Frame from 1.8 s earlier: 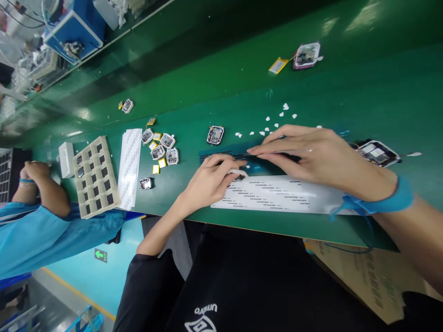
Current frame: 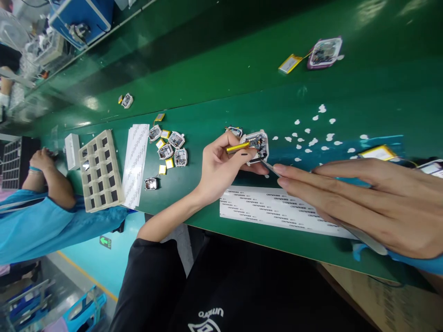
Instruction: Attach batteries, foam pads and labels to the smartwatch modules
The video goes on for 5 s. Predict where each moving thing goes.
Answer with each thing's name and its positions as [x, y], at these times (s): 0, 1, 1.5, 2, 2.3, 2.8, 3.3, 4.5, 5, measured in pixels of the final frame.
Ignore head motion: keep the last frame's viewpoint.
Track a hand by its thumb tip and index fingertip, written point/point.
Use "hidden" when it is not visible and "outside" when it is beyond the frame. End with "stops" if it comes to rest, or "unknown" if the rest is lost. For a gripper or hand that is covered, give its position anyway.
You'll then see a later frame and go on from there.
metal tweezers: [322, 208] [302, 185] [260, 173] [282, 158] [297, 153] [318, 194] [327, 179] [297, 193] [343, 176]
white smartwatch module with battery: [257, 147] [233, 134] [173, 98] stops
purple smartwatch module with battery: [325, 53] [325, 53] [325, 53] [245, 44] [263, 155] [270, 164] [272, 166] [268, 166] [275, 169]
left hand: [332, 140]/[299, 155] [323, 137]/[299, 132] [300, 75]/[303, 54] [367, 48]/[340, 55] [371, 153]/[338, 141] [348, 159]/[366, 147] [353, 161]/[358, 155] [347, 164]/[339, 159] [364, 176]/[358, 164]
right hand: [371, 195]/[345, 187] [374, 175]/[365, 164] [361, 172]/[339, 168] [387, 159]/[365, 163] [361, 161]/[373, 144] [357, 165]/[354, 159] [368, 156]/[357, 147] [369, 165]/[342, 159] [356, 162]/[358, 164]

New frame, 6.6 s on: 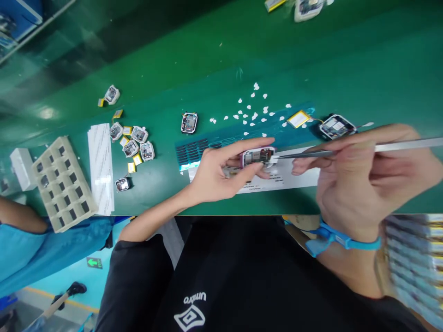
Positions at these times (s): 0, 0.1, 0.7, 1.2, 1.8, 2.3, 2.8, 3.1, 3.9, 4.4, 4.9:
metal tweezers: [356, 150] [349, 148] [343, 146] [339, 143] [261, 131] [258, 150] [278, 143] [303, 137] [275, 186] [294, 176] [292, 173]
purple smartwatch module with battery: [258, 158] [257, 160] [251, 157] [251, 158] [188, 140] [212, 168] [219, 188] [187, 133] [195, 138] [203, 137] [188, 130]
left hand: [327, 167]/[340, 146] [330, 173]/[343, 143] [329, 171]/[341, 144] [319, 164]/[339, 149] [256, 131]/[268, 125] [271, 164]/[282, 157] [284, 160]/[291, 155] [274, 115]/[278, 121] [280, 122]/[260, 138] [289, 121]/[265, 129] [280, 123]/[260, 122]
right hand: [406, 140]/[379, 148] [375, 140]/[360, 148] [364, 139]/[351, 147] [355, 137]/[342, 148] [291, 134]/[291, 133] [296, 150]/[286, 149] [310, 127]/[299, 117] [326, 112]/[318, 100] [308, 159]/[286, 152] [314, 157]/[293, 140] [314, 145]/[300, 126]

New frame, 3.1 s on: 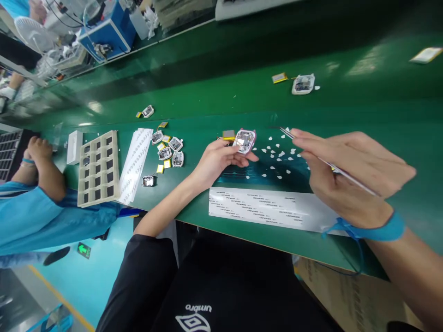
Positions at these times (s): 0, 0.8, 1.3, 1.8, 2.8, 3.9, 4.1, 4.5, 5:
metal tweezers: [332, 167] [296, 203] [317, 198] [316, 194] [291, 175] [294, 181] [293, 180] [300, 181] [301, 183]
purple smartwatch module with battery: [244, 141] [251, 146] [256, 146] [246, 139] [209, 99] stops
white smartwatch module with battery: [303, 84] [303, 84] [303, 84] [303, 84] [253, 100] [258, 166] [263, 170] stops
left hand: [308, 142]/[310, 147] [314, 150]/[291, 158] [322, 150]/[296, 151] [312, 150]/[293, 144] [329, 100]/[321, 100] [320, 164]/[326, 164] [325, 168]/[329, 173] [332, 164]/[327, 168] [329, 165]/[328, 170]
right hand: [357, 151]/[354, 141] [331, 187]/[314, 175] [338, 187]/[326, 167] [340, 176]/[336, 157] [353, 169]/[339, 166] [333, 169]/[327, 170] [338, 167]/[330, 168] [337, 167]/[328, 165] [336, 170]/[326, 165]

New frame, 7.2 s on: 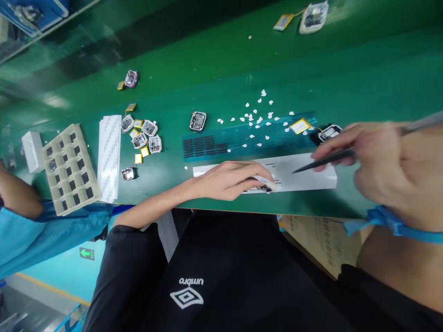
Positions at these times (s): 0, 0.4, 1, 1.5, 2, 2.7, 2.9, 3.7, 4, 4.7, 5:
metal tweezers: [363, 149] [342, 174] [353, 177] [346, 151] [337, 150] [335, 162] [338, 146] [280, 139] [298, 97] [263, 165] [263, 166]
white smartwatch module with battery: [262, 184] [269, 181] [269, 182] [261, 153] [257, 152] [247, 149] [218, 112] [217, 159] [189, 99] [204, 120] [208, 122]
left hand: [326, 185]/[334, 184] [326, 190]/[335, 185] [327, 189]/[334, 184] [324, 170]/[340, 152] [322, 174]/[343, 151] [311, 150]/[324, 144] [282, 119]/[292, 104] [278, 155]/[287, 159] [259, 99]/[269, 95] [270, 120]/[259, 126] [271, 123]/[261, 129]
right hand: [417, 126]/[389, 166] [386, 168]/[376, 185] [392, 168]/[379, 180] [379, 143]/[359, 152] [368, 141]/[347, 151] [367, 147]/[348, 151] [358, 138]/[341, 141] [313, 138]/[301, 133] [336, 94]/[325, 82] [308, 149]/[284, 148] [303, 159]/[282, 154]

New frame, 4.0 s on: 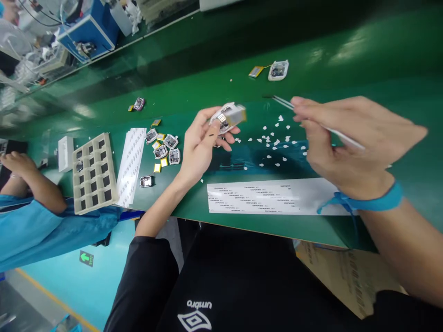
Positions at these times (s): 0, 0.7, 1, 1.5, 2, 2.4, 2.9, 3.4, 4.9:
metal tweezers: [320, 123] [282, 180] [282, 181] [283, 181] [291, 178] [304, 169] [305, 164] [256, 165] [301, 161]
white smartwatch module with battery: [226, 119] [234, 135] [237, 137] [241, 134] [242, 136] [244, 136] [242, 137] hidden [175, 102]
white smartwatch module with battery: [278, 70] [278, 70] [278, 70] [278, 70] [278, 70] [278, 70] [278, 70] [278, 70] [257, 159]
left hand: [284, 122]/[293, 119] [290, 139]/[279, 144] [291, 142]/[280, 147] [294, 140]/[284, 146] [297, 139]/[286, 147] [300, 140]/[286, 149] [302, 142]/[289, 145] [263, 80]/[262, 72] [325, 154]/[328, 151]
right hand: [357, 122]/[347, 113] [327, 169]/[306, 166] [322, 178]/[302, 172] [322, 174]/[304, 164] [327, 171]/[313, 154] [330, 166]/[318, 148] [334, 161]/[321, 144] [328, 156]/[319, 150] [333, 152]/[327, 151]

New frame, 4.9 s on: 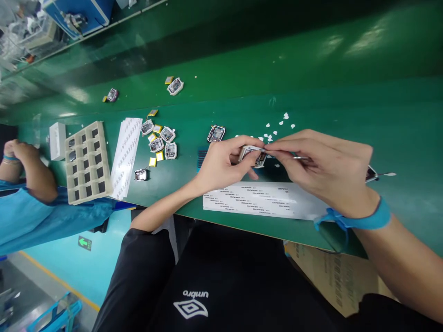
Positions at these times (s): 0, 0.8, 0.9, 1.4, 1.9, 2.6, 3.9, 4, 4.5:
metal tweezers: [299, 159] [305, 169] [308, 166] [309, 170] [302, 164] [288, 164] [376, 192] [386, 196] [356, 212]
white smartwatch module with battery: [253, 156] [253, 156] [253, 157] [256, 158] [253, 155] [253, 155] [277, 192] [276, 193] [278, 188]
left hand: [326, 153]/[328, 150] [332, 154]/[327, 150] [332, 155]/[326, 151] [325, 154]/[329, 152] [321, 152]/[326, 149] [319, 152]/[321, 149] [344, 207]/[339, 201] [342, 206]/[337, 200] [338, 205]/[338, 199]
right hand: [333, 151]/[328, 150] [337, 154]/[325, 148] [338, 154]/[326, 150] [339, 151]/[331, 150] [334, 150]/[328, 148] [347, 149]/[324, 148] unknown

